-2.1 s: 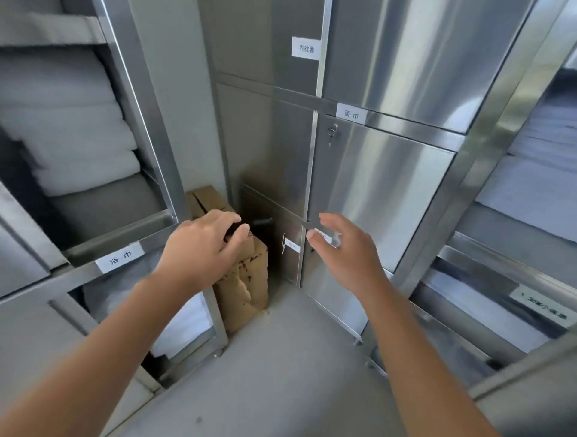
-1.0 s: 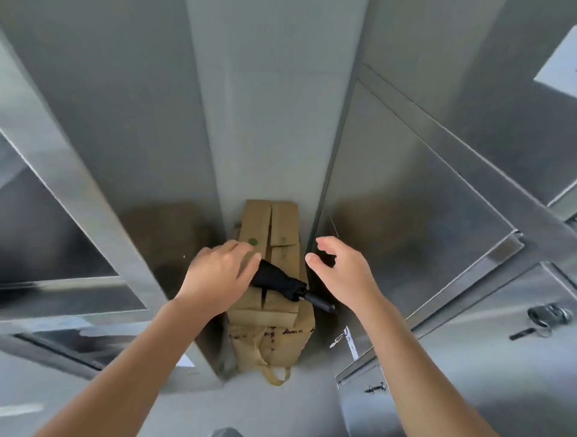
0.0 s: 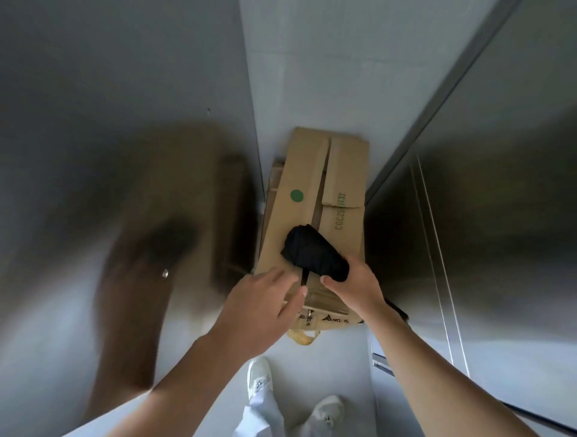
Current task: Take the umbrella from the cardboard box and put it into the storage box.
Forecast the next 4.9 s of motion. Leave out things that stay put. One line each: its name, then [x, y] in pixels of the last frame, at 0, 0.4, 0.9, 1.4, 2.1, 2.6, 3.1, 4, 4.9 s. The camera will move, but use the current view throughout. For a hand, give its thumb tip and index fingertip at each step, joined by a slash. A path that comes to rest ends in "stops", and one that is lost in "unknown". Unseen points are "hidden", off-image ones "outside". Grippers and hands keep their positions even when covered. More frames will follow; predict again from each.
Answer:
black folding umbrella: [328, 261] [331, 268] [372, 309] outside hidden hidden hidden hidden outside
left hand: [302, 286]/[298, 282] [308, 301]/[305, 291] [336, 353]/[324, 336] outside unknown
right hand: [321, 278]/[334, 263] [328, 286]/[339, 272] [371, 347]/[384, 324] outside unknown

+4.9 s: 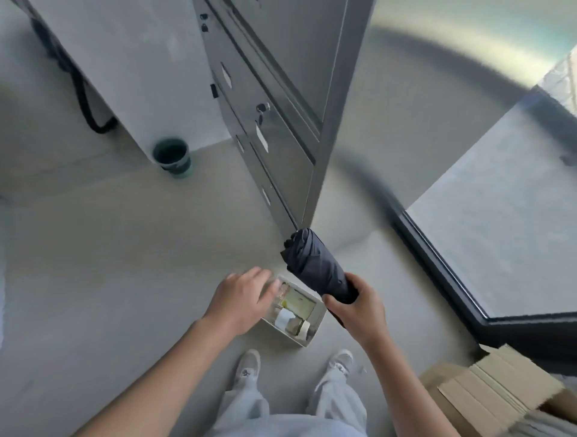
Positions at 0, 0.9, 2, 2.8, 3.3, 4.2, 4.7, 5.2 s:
black folding umbrella: [322, 272] [304, 306] [299, 303] [304, 305] stops
left hand: [277, 280]/[271, 281] [280, 313]/[277, 315] [275, 308]/[273, 312] [283, 305]/[280, 309] [274, 301]/[269, 295] [269, 296]/[264, 302] [269, 292]/[265, 300] [269, 293]/[266, 293]
right hand: [325, 299]/[333, 285] [308, 319]/[312, 313] [301, 313]/[304, 302] [305, 311]/[309, 307] [315, 326]/[318, 327] stops

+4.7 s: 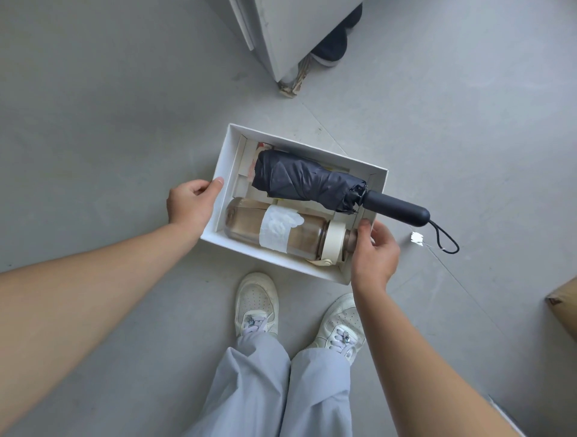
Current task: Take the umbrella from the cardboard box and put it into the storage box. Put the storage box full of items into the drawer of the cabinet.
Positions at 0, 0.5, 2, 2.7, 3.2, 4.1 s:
left hand: [219, 178]/[217, 198] [220, 178]/[216, 181] unknown

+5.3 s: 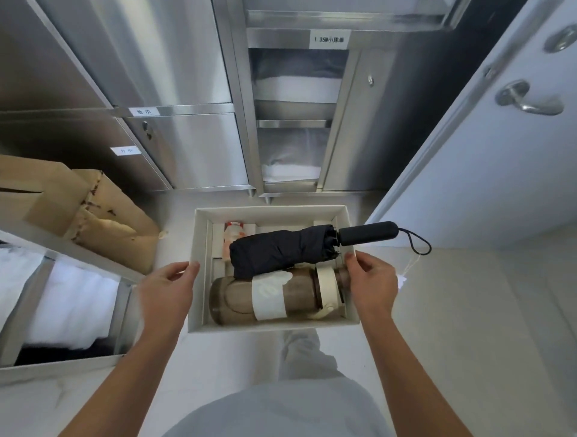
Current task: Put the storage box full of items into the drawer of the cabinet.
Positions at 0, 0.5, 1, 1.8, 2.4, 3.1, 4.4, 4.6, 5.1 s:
black folding umbrella: [300, 246] [310, 171] [302, 188] [303, 226] [303, 224] [301, 214] [291, 211] stops
white storage box: [273, 268] [290, 193] [287, 205] [293, 236] [294, 236] [292, 224] [284, 221] stops
left hand: [196, 259]/[192, 261] [241, 174]/[235, 179] [256, 188]/[254, 191] [268, 230]/[266, 232] [269, 235]/[268, 236] [267, 229]/[265, 232] [264, 216]/[263, 219] [270, 199]/[269, 201] [270, 108]/[265, 114]
right hand: [351, 252]/[343, 255] [344, 179]/[339, 185] [327, 200]/[325, 207] [319, 233]/[318, 235] [318, 241]/[318, 243] [317, 232]/[316, 230] [303, 219]/[303, 219] [299, 200]/[299, 199] [298, 116]/[301, 112]

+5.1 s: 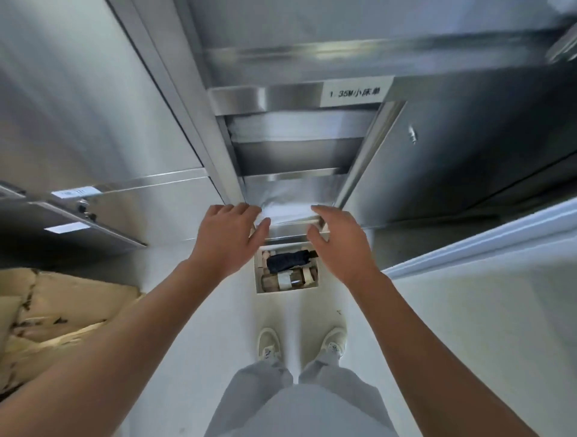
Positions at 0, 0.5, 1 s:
left hand: [264, 219]/[256, 216] [246, 249]/[232, 233] outside
right hand: [311, 225]/[312, 207] [338, 260]/[343, 228] outside/[470, 413]

